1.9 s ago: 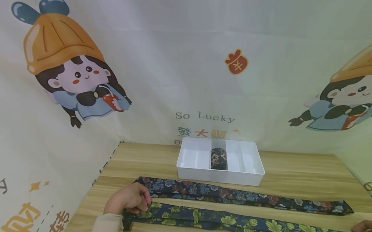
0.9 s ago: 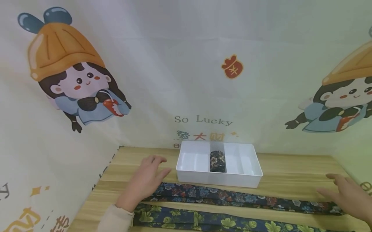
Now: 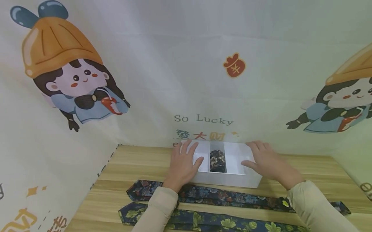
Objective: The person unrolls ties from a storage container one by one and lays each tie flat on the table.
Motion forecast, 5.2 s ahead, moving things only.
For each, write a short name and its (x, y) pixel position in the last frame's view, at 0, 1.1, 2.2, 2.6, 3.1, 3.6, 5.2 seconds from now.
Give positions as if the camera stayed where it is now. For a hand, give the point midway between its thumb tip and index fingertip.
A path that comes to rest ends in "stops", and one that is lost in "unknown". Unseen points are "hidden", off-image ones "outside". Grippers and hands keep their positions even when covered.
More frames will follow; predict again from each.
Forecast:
black tie with small beige floral pattern: (217, 161) (216, 161) (216, 162) (217, 161) (224, 161) (225, 177) (201, 231)
left hand: (194, 147) (194, 150) (194, 150) (195, 150) (195, 150) (193, 146) (186, 164)
right hand: (236, 150) (211, 159) (208, 157) (209, 156) (216, 155) (218, 171) (201, 221)

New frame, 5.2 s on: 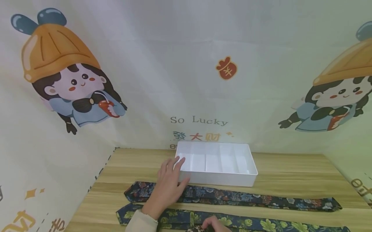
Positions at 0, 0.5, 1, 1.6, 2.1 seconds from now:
left hand: (182, 164) (182, 200) (191, 225) (193, 231) outside

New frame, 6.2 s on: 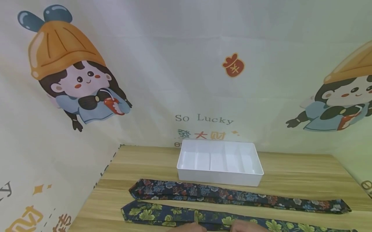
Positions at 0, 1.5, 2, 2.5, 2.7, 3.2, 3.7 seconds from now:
black tie with small beige floral pattern: hidden (176, 230) (164, 229) (160, 229) (156, 229) stops
left hand: outside (153, 222) (138, 223) (135, 224) (135, 224) (135, 224) (137, 221)
right hand: outside (193, 227) (182, 228) (174, 223) (171, 230) (178, 231) (177, 229)

